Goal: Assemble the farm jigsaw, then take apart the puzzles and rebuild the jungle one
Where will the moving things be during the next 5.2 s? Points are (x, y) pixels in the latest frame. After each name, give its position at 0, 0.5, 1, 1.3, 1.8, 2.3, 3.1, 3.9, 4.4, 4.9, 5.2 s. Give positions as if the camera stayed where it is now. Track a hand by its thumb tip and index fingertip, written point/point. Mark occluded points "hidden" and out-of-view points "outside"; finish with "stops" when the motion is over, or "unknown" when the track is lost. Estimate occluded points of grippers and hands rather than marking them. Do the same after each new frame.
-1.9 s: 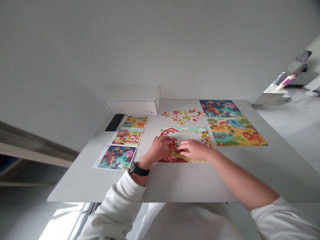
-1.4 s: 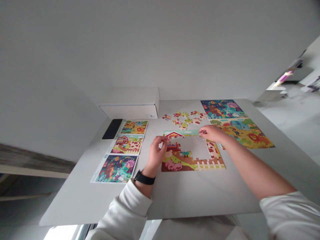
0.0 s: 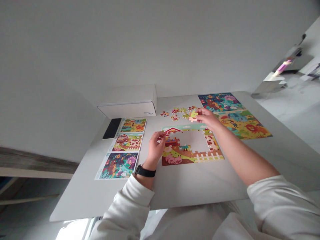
yellow-green jigsaw piece: (194, 115) (199, 137) (198, 142) (199, 142) (200, 143) (201, 143) (192, 146) (192, 146) (193, 147) (195, 148) (188, 146)
left hand: (164, 136)/(166, 136) (194, 136)/(191, 134) (196, 140)/(192, 140) (198, 142)/(193, 140) (196, 142)/(193, 142) (185, 135)/(183, 132) (183, 145)/(185, 142) (187, 151)/(189, 150) (190, 153)/(195, 152) (193, 160)/(197, 154) (190, 158)/(193, 152)
right hand: (194, 116)/(195, 113) (201, 134)/(198, 127) (205, 133)/(202, 133) (201, 141)/(200, 140) (202, 143)/(201, 141) (203, 142)/(203, 141) (194, 143)/(195, 143) (196, 145)/(194, 142) (197, 146)/(194, 144) (211, 149)/(206, 139) (207, 148)/(202, 136)

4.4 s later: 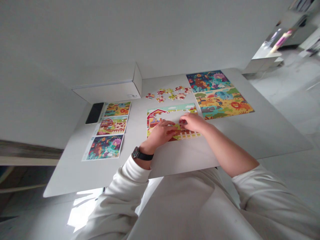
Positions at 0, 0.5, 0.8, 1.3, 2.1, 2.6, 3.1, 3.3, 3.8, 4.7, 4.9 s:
large cow-spotted jigsaw piece: (182, 96) (182, 96) (182, 96) (182, 96) (182, 96) (182, 96) (179, 98) (180, 98) (184, 99) (182, 111) (179, 116)
left hand: (174, 133)/(179, 131) (177, 139)/(180, 133) (173, 137)/(177, 132) (162, 118)/(165, 116) (160, 116)/(162, 114) (152, 110)/(155, 110) (152, 109)/(154, 108) (152, 109)/(154, 109) (153, 109)/(155, 109) (172, 113)/(171, 109) (177, 117)/(174, 118)
right hand: (182, 126)/(179, 124) (196, 128)/(191, 119) (192, 128)/(187, 116) (190, 116)/(189, 111) (191, 109)/(189, 108) (184, 98)/(181, 97) (181, 99)/(179, 97) (181, 99)/(180, 96) (186, 102)/(184, 99) (184, 110)/(187, 109) (182, 117)/(184, 115)

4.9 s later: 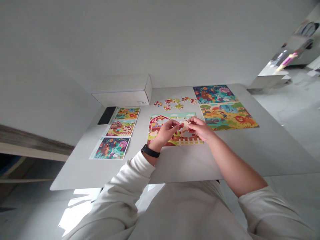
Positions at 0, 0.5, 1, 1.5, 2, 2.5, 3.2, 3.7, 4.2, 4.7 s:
large cow-spotted jigsaw piece: (184, 125) (183, 123) (192, 120) (188, 129) (186, 130) (183, 127) (183, 130) (187, 131) stops
left hand: (182, 126)/(179, 127) (181, 126)/(177, 127) (175, 123)/(172, 124) (176, 125)/(174, 124) (177, 126)/(175, 124) (185, 133)/(180, 132) (181, 129)/(180, 126) (175, 128)/(177, 124) (175, 130)/(178, 126) (182, 138)/(187, 137)
right hand: (186, 126)/(188, 124) (184, 127)/(186, 125) (194, 119)/(194, 115) (188, 127)/(188, 122) (187, 128)/(186, 124) (185, 128)/(184, 123) (184, 131)/(183, 127) (188, 132)/(189, 129) (190, 133)/(189, 131) (190, 133)/(189, 131)

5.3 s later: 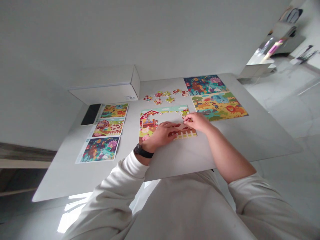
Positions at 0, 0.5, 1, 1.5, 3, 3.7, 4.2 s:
pink and brown jigsaw piece: (184, 93) (184, 93) (184, 93) (184, 93) (186, 94) (185, 97) (180, 110)
left hand: (176, 135)/(182, 131) (176, 135)/(182, 131) (176, 134)/(182, 131) (176, 135)/(182, 132) (153, 111)/(158, 111) (159, 112)/(163, 113) (172, 113)/(174, 105)
right hand: (185, 123)/(184, 123) (185, 126)/(183, 126) (186, 125)/(185, 125) (184, 125)/(183, 125) (186, 97)/(185, 90) (186, 98)/(189, 98) (181, 112)/(184, 111)

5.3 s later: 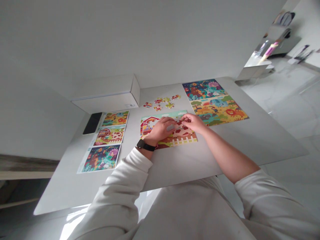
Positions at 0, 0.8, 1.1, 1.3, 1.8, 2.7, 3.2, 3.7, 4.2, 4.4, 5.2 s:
red, pink and green jigsaw piece: (158, 108) (158, 108) (158, 108) (158, 108) (158, 108) (158, 108) (158, 108) (158, 108) (158, 108) (157, 107) (172, 122)
left hand: (175, 130)/(178, 127) (174, 130)/(179, 127) (174, 131)/(178, 128) (177, 133)/(180, 131) (176, 132)/(179, 131) (176, 132)/(179, 131) (166, 115)/(167, 111) (142, 107)/(141, 103) (158, 111)/(155, 105) (158, 111)/(154, 104) (169, 128)/(170, 117)
right hand: (182, 123)/(181, 121) (182, 125)/(181, 123) (182, 126)/(181, 123) (183, 126)/(181, 123) (182, 126)/(180, 124) (184, 125)/(182, 126) (185, 121)/(183, 122) (186, 118)/(183, 116) (185, 117)/(183, 116) (185, 117)/(182, 116) (176, 124)/(178, 127)

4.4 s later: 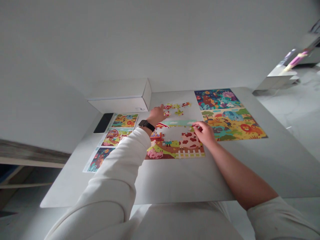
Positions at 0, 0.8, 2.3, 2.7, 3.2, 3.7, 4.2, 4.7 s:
red, pink and green jigsaw piece: (166, 113) (180, 133) (181, 138) (181, 138) (180, 139) (180, 139) (180, 139) (178, 137)
left hand: (167, 117)/(164, 109) (177, 138)/(179, 126) (175, 139)/(179, 137) (176, 140)/(179, 138) (176, 141)/(180, 141) (176, 141)/(180, 141) (176, 143)/(181, 143) (154, 145)/(156, 125)
right hand: (195, 127)/(192, 126) (185, 134)/(186, 138) (188, 134)/(185, 133) (188, 135)/(184, 134) (185, 139)/(181, 140) (184, 141)/(180, 142) (184, 142)/(179, 142) (188, 146)/(186, 133)

